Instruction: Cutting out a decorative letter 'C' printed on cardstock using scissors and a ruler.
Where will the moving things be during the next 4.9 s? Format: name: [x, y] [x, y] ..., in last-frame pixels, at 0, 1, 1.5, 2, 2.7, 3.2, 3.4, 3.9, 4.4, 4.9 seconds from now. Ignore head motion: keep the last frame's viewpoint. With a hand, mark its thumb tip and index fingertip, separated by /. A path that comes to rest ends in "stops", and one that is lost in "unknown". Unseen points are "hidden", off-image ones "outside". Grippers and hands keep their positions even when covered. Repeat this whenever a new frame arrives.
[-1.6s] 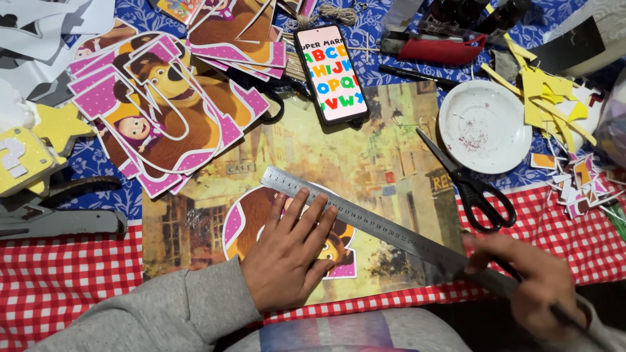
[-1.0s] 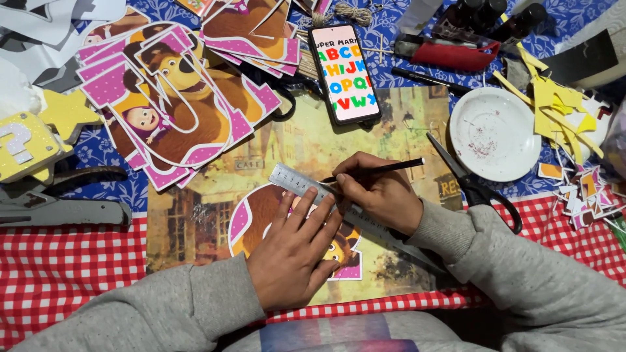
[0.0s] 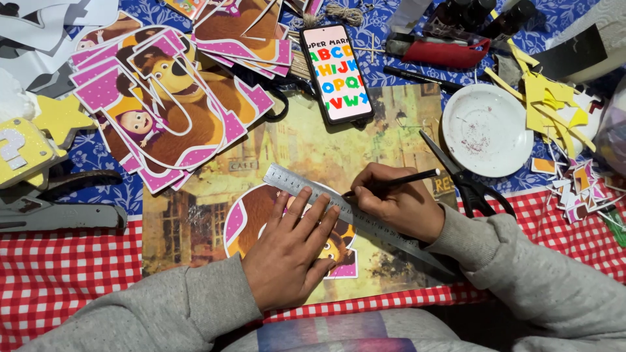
steel ruler: [393, 241] [412, 247] [472, 210] [413, 237] [399, 246] [399, 245] [399, 245] [400, 245] [395, 247] [395, 244]
black pen-style craft knife: [393, 183] [507, 301] [576, 294] [511, 303] [491, 312] [495, 318] [495, 317] [495, 317] [500, 317] [503, 319]
printed cardstock letter C: [290, 234] [294, 235] [305, 234] [309, 231] stops
left hand: [333, 263]/[331, 209] [337, 264]/[318, 208] [334, 267]/[336, 202] [334, 262]/[343, 225] [332, 258]/[341, 208] [334, 257]/[342, 207] stops
right hand: [358, 193]/[358, 190] [495, 305]/[483, 273] [541, 294]/[551, 267] [472, 299]/[489, 274] [457, 306]/[470, 286] [458, 307]/[477, 292] [458, 307]/[477, 292] [457, 308]/[476, 294] [459, 315]/[476, 299] [464, 312]/[478, 299]

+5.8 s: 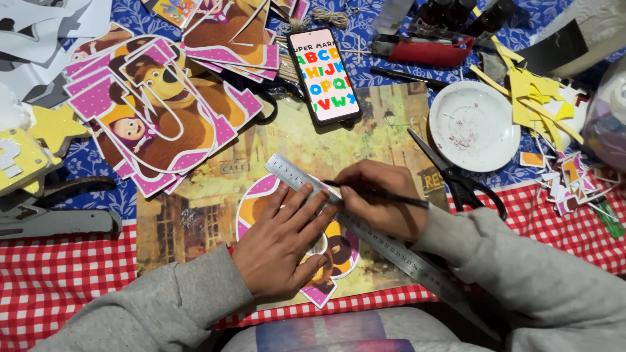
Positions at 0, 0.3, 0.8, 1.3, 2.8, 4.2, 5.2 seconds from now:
black pen-style craft knife: [377, 193] [363, 187] [358, 181] [389, 211] [547, 310] [479, 329] [477, 331]
left hand: [325, 256]/[331, 203] [324, 256]/[329, 205] [325, 257]/[327, 207] [325, 257]/[331, 205] [326, 255]/[333, 217] [326, 263]/[336, 212] [328, 262]/[337, 211]
right hand: [343, 193]/[338, 180] [335, 186]/[329, 176] [333, 181]/[326, 173] [357, 209]/[355, 201] [517, 298]/[521, 276] [440, 330]/[452, 305] [440, 335]/[449, 314]

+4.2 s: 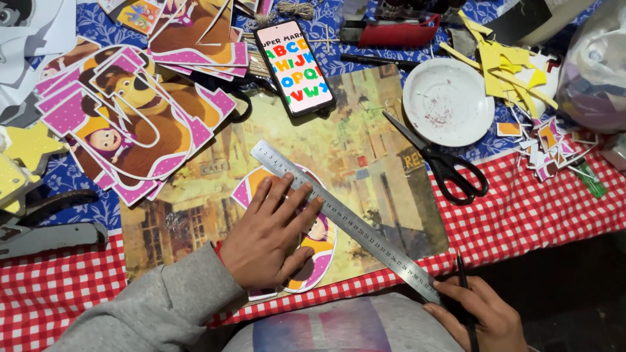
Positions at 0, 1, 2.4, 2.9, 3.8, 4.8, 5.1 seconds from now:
black pen-style craft knife: [468, 303] [467, 305] [468, 307] [533, 298] [354, 161] [369, 186] [378, 195]
right hand: [431, 308]/[440, 283] [431, 314]/[439, 292] [430, 311]/[440, 291] [487, 270]/[473, 243] [323, 169]/[317, 161] [339, 189]/[336, 183] [346, 196]/[342, 190]

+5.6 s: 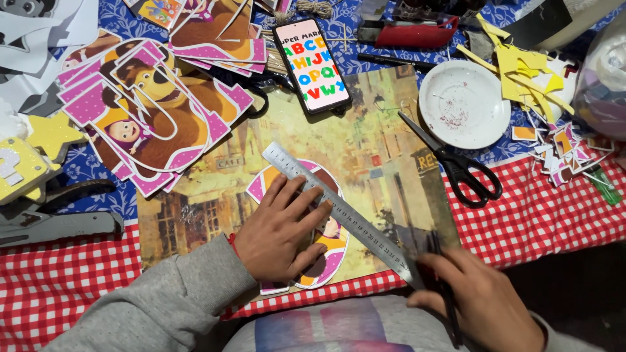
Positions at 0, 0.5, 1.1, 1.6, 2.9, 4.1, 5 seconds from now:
steel ruler: [374, 242] [409, 215] [395, 230] [379, 248] stops
black pen-style craft knife: [445, 288] [503, 296] [492, 298] [465, 306] [483, 322] [437, 201] [410, 195]
printed cardstock letter C: [297, 225] [298, 219] [296, 233] stops
left hand: [323, 249]/[327, 205] [325, 241]/[320, 189] [324, 246]/[326, 217] [326, 250]/[331, 203] stops
right hand: [412, 302]/[422, 259] [467, 288]/[476, 262] [453, 292]/[463, 266] [431, 308]/[441, 282] [452, 326]/[454, 298] [399, 195]/[386, 177] [375, 192]/[364, 177]

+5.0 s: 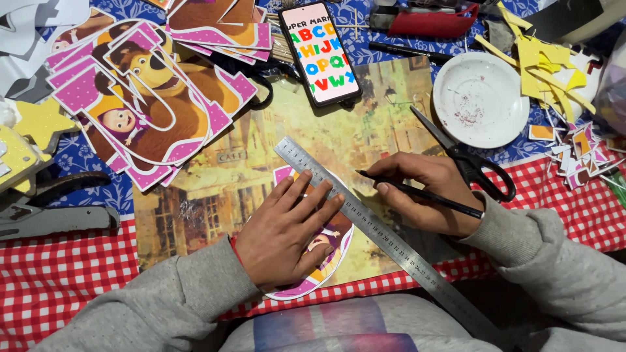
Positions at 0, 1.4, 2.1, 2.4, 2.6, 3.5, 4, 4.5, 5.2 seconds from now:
steel ruler: [387, 242] [384, 240] [383, 240] [383, 241] [383, 241] [382, 241] [394, 240] [430, 220] [392, 259]
black pen-style craft knife: [421, 193] [395, 164] [381, 170] [379, 170] [379, 171] [450, 270] [489, 303] [539, 299] [490, 315]
left hand: [327, 247]/[339, 196] [327, 249]/[336, 197] [326, 249]/[336, 197] [327, 249]/[336, 197] [327, 249]/[336, 197] [325, 252]/[336, 205] [325, 254]/[333, 197] [317, 263]/[341, 223] [329, 259]/[339, 217]
right hand: [383, 188]/[372, 171] [361, 167]/[350, 161] [348, 175]/[340, 164] [348, 174]/[339, 165] [347, 174]/[339, 165] [417, 281]/[414, 253] [459, 310]/[459, 273] [499, 293]/[514, 263] [452, 316]/[461, 292]

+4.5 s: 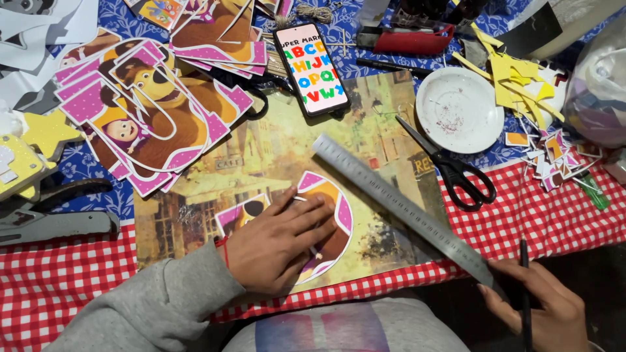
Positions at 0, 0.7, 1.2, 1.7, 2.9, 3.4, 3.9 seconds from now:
steel ruler: [421, 221] [383, 257] [384, 250] stops
black pen-style craft knife: [525, 293] [479, 310] [474, 313] [472, 313] [479, 310] stops
left hand: [311, 261]/[333, 221] [323, 256]/[331, 216] [322, 255]/[333, 206] stops
right hand: [487, 289]/[501, 260] [443, 313]/[451, 289] [439, 317]/[446, 290] [438, 318]/[445, 291] [439, 309]/[450, 288] stops

